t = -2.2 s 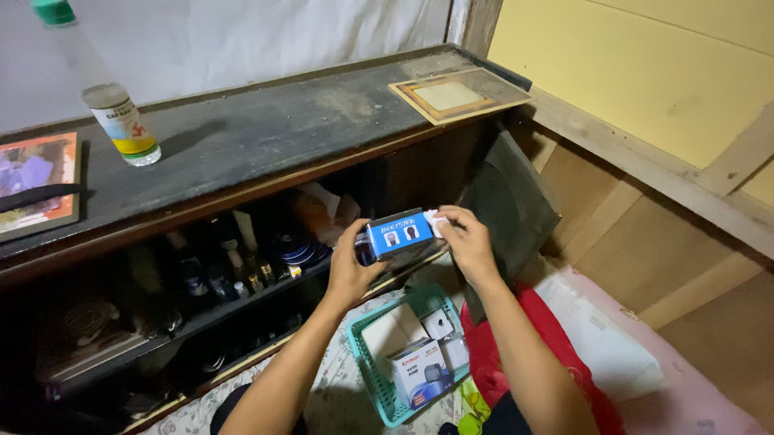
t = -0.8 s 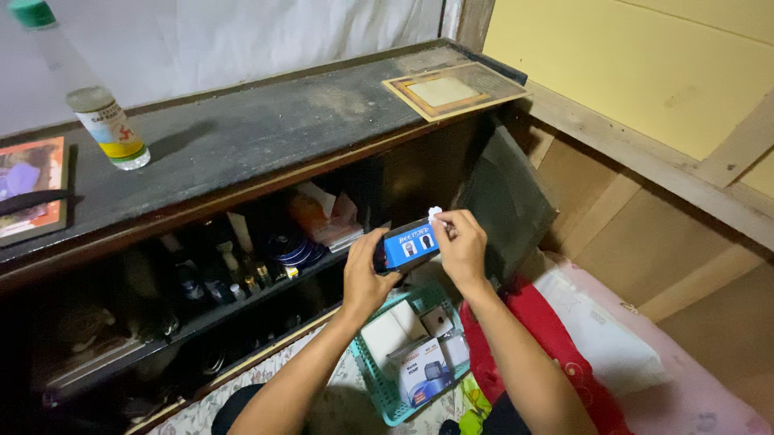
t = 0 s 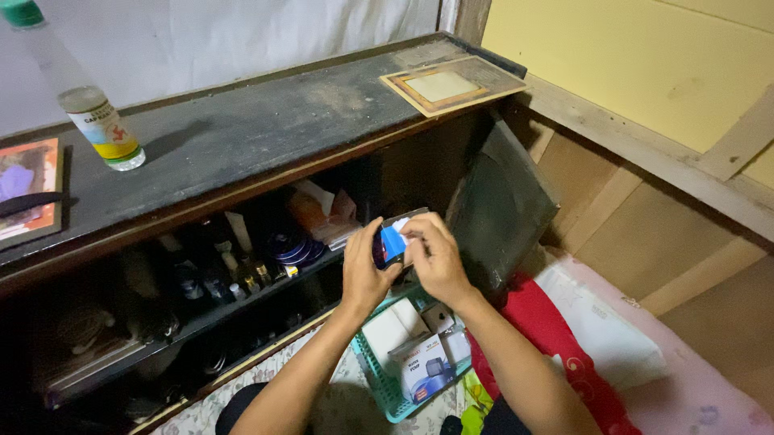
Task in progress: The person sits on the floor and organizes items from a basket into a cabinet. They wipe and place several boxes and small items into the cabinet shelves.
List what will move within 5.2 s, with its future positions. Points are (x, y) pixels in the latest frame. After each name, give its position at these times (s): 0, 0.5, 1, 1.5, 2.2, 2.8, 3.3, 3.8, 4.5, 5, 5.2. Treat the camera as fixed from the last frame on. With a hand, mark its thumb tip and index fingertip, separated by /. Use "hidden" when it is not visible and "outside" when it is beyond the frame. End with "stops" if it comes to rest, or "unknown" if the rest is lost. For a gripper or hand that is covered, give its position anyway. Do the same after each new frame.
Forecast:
blue microphone box: (395, 240) (394, 245) (408, 228) (398, 219) (397, 225) (403, 227) (403, 220) (405, 224) (410, 220) (415, 226) (421, 230)
small white wipe: (403, 228) (432, 220) (474, 206) (484, 190) (453, 208) (440, 212) (393, 236) (442, 210) (377, 253) (440, 200) (475, 193)
left hand: (399, 265)/(379, 221) (409, 264)/(378, 218) (376, 270)/(352, 224) (365, 258)/(340, 220) (367, 258)/(344, 222) (373, 260)/(352, 224) (371, 258)/(349, 223) (375, 253)/(351, 222) (376, 260)/(360, 226) (378, 262)/(362, 228) (384, 265)/(370, 230)
right hand: (415, 239)/(406, 231) (401, 248)/(432, 207) (470, 211)/(467, 198) (483, 203)/(481, 188) (451, 219)/(454, 200) (445, 225)/(439, 212) (409, 247)/(402, 236) (447, 224)/(441, 213) (384, 271)/(376, 260) (452, 209)/(449, 203) (484, 199)/(482, 192)

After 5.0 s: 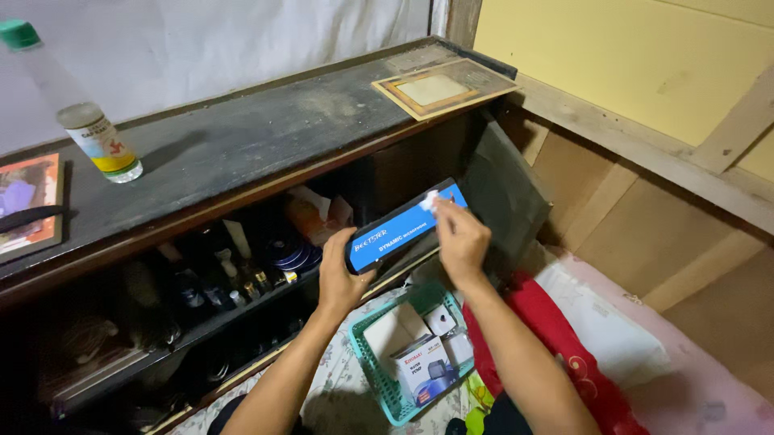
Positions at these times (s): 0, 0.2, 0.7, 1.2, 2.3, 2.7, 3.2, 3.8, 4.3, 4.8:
blue microphone box: (406, 227) (412, 231) (407, 230) (404, 222) (412, 231) (396, 238) (379, 248) (389, 240) (381, 232) (385, 235)
small white wipe: (429, 201) (464, 192) (407, 218) (358, 254) (371, 241) (395, 227) (396, 224) (427, 207) (424, 216) (397, 230)
left hand: (372, 265)/(354, 231) (377, 267)/(361, 233) (375, 265)/(358, 231) (374, 267)/(357, 231) (386, 275)/(358, 225) (381, 271)/(351, 220) (390, 278)/(359, 224) (381, 268)/(357, 223) (375, 261)/(349, 223) (381, 267)/(357, 227)
right hand: (441, 209)/(438, 203) (473, 198)/(471, 191) (415, 230)/(409, 220) (371, 265)/(363, 254) (383, 255)/(373, 246) (401, 241)/(386, 236) (380, 282)/(387, 227) (415, 257)/(415, 212) (435, 220)/(427, 203) (402, 236)/(400, 227)

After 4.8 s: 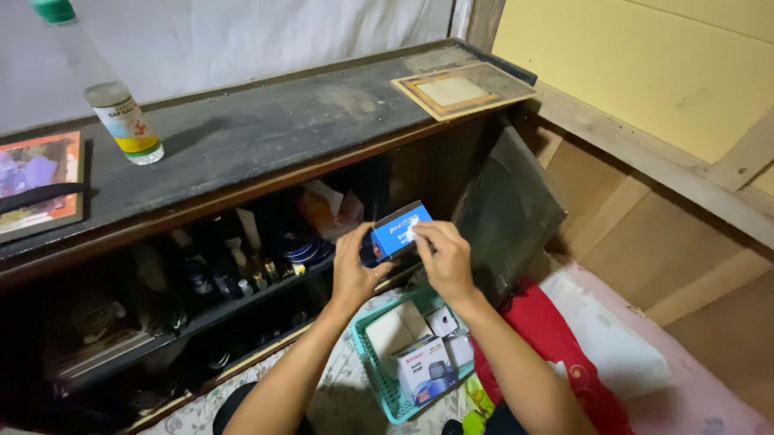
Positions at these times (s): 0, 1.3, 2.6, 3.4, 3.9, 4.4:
blue microphone box: (398, 233) (417, 240) (436, 230) (412, 225) (408, 222) (407, 219)
small white wipe: (412, 230) (410, 273) (462, 225) (476, 211) (430, 236) (381, 272)
left hand: (392, 265)/(371, 224) (414, 297)/(407, 263) (405, 280)/(390, 242) (360, 249)/(351, 220) stops
right hand: (417, 235)/(415, 226) (418, 278)/(418, 272) (467, 231)/(467, 222) (475, 217)/(481, 208) (428, 242)/(433, 235) (379, 282)/(383, 274)

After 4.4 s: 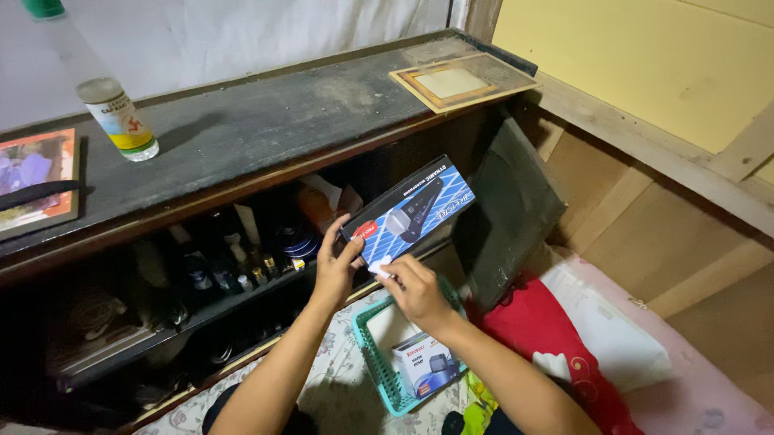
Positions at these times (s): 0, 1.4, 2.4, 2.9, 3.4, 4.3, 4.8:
blue microphone box: (408, 214) (415, 221) (426, 230) (422, 225) (425, 234) (432, 228) (427, 233)
small white wipe: (381, 267) (384, 258) (430, 222) (380, 261) (460, 202) (396, 237) (381, 263)
left hand: (357, 240)/(349, 218) (372, 245)/(361, 223) (384, 254)/(376, 229) (374, 248)/(369, 227) (377, 253)/(373, 230) (390, 258)/(380, 230) (394, 274)/(385, 232)
right hand: (379, 277)/(383, 269) (392, 266)/(386, 254) (435, 229)/(433, 219) (383, 270)/(379, 257) (469, 207)/(471, 198) (403, 245)/(398, 230) (392, 266)/(383, 256)

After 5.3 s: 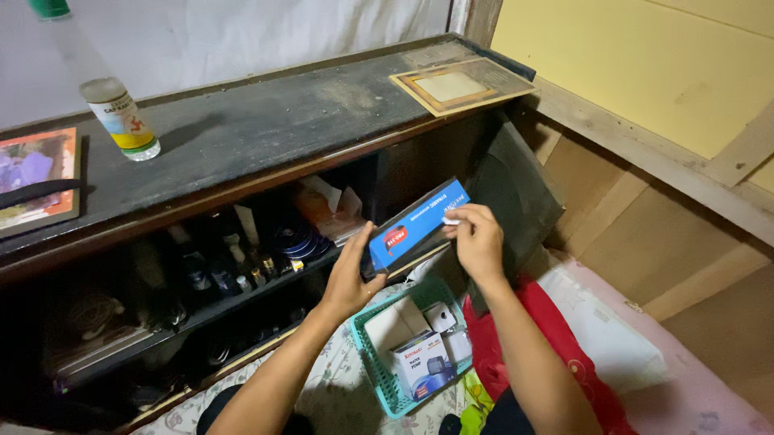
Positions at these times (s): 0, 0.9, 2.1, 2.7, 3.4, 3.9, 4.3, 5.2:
blue microphone box: (417, 226) (423, 210) (403, 208) (416, 219) (416, 222) (424, 240) (422, 232) (430, 233)
small white wipe: (451, 217) (479, 223) (389, 254) (482, 198) (395, 246) (474, 203) (390, 243) (463, 284)
left hand: (383, 273)/(368, 223) (368, 250)/(350, 225) (363, 245)/(337, 213) (373, 252)/(349, 214) (380, 260)/(353, 217) (395, 271)/(370, 225) (394, 269)/(366, 224) (427, 273)/(440, 249)
right hand: (463, 217)/(449, 216) (460, 211)/(467, 202) (393, 263)/(389, 249) (483, 204)/(487, 190) (395, 250)/(390, 239) (473, 209)/(475, 197) (396, 256)/(392, 244) (452, 250)/(455, 275)

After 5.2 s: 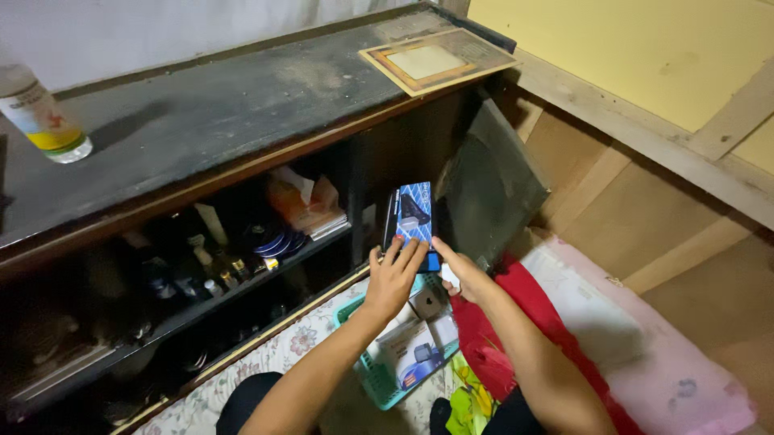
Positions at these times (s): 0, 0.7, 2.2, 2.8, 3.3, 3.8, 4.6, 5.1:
blue microphone box: (412, 224) (406, 205) (394, 216) (388, 221) (394, 221) (399, 208) (398, 194) (397, 193)
small white wipe: (449, 275) (427, 240) (410, 231) (407, 241) hidden hidden (399, 222) (400, 220)
left hand: (411, 267)/(424, 242) (394, 251)/(380, 221) (385, 249)/(380, 243) (384, 252)/(382, 247) (387, 249)/(382, 241) (384, 237)/(373, 219) (385, 231)/(378, 221) (390, 227)/(385, 213)
right hand: (436, 241)/(440, 266) (424, 213)/(422, 234) (413, 212)/(411, 213) (404, 217)/(409, 224) (401, 222)/(402, 232) (402, 214)/(394, 236) (408, 195)/(401, 214) (405, 192)/(400, 213)

